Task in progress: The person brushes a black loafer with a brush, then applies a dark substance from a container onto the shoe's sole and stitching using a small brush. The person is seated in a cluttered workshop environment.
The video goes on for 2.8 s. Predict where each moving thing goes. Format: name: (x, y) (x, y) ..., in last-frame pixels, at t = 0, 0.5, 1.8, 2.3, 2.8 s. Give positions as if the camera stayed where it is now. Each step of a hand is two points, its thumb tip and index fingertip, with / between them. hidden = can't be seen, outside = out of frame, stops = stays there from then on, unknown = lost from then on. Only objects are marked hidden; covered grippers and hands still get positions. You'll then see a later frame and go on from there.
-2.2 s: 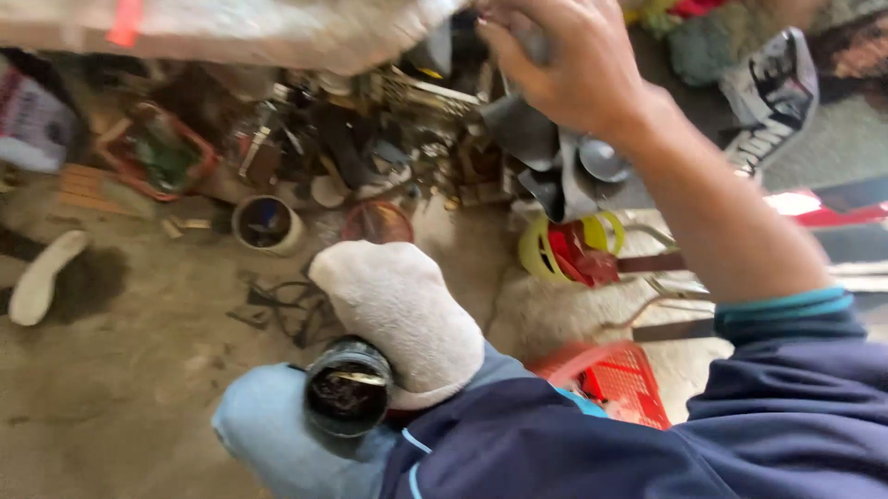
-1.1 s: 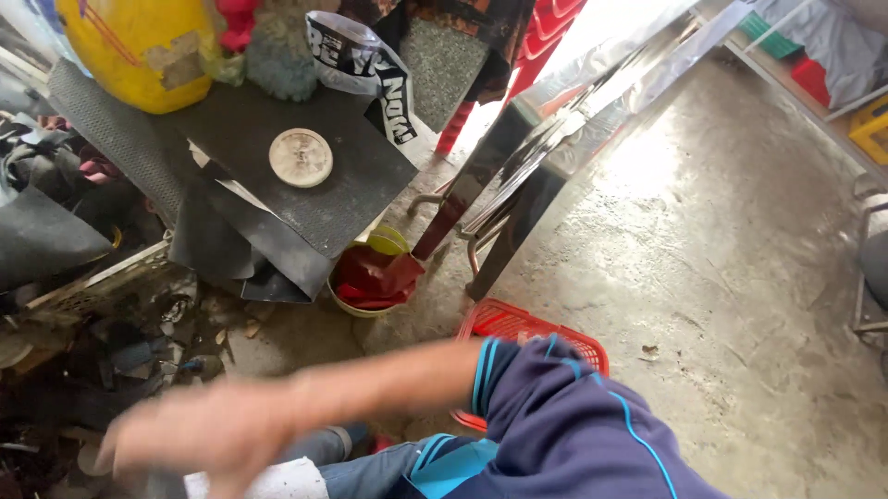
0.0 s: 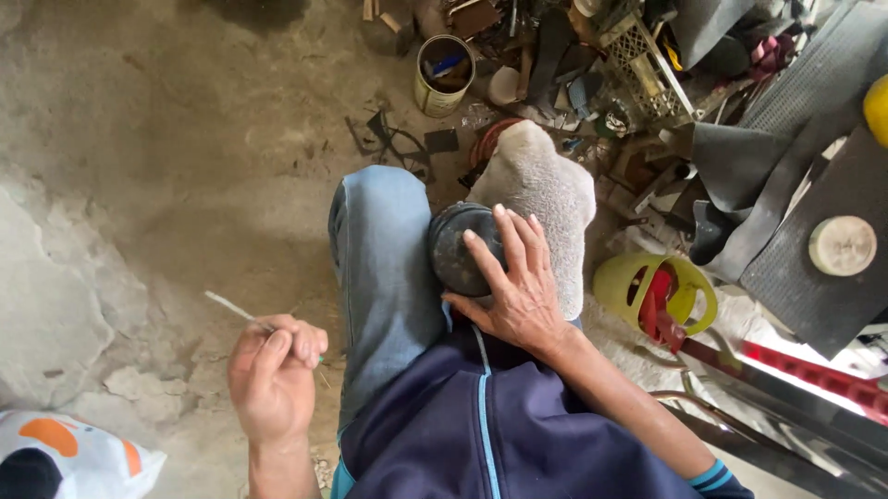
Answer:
black container with yellow label: (455, 252) (462, 249) (482, 249) (473, 250) (479, 273)
round dark gray lid: (469, 251) (461, 248) (525, 221) (539, 239) (553, 270)
small thin brush: (258, 323) (327, 300) (446, 210) (443, 218) (441, 227)
left hand: (284, 337)/(293, 332) (353, 312)/(377, 322) (469, 227)/(458, 192) (443, 236)/(447, 196) (473, 241)/(466, 218)
right hand: (446, 294)/(469, 235) (458, 292)/(459, 198) (505, 220)/(506, 181) (484, 271)/(497, 203) (536, 222)/(507, 197)

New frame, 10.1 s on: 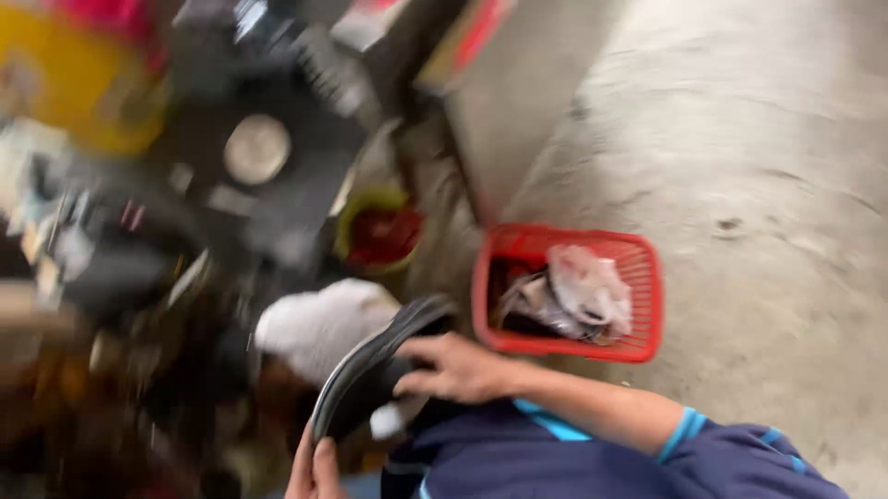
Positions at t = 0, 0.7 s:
black loafer: (377, 371) (357, 437)
left hand: (326, 453)/(315, 429) outside
right hand: (400, 385)/(392, 369) (385, 451)/(372, 451)

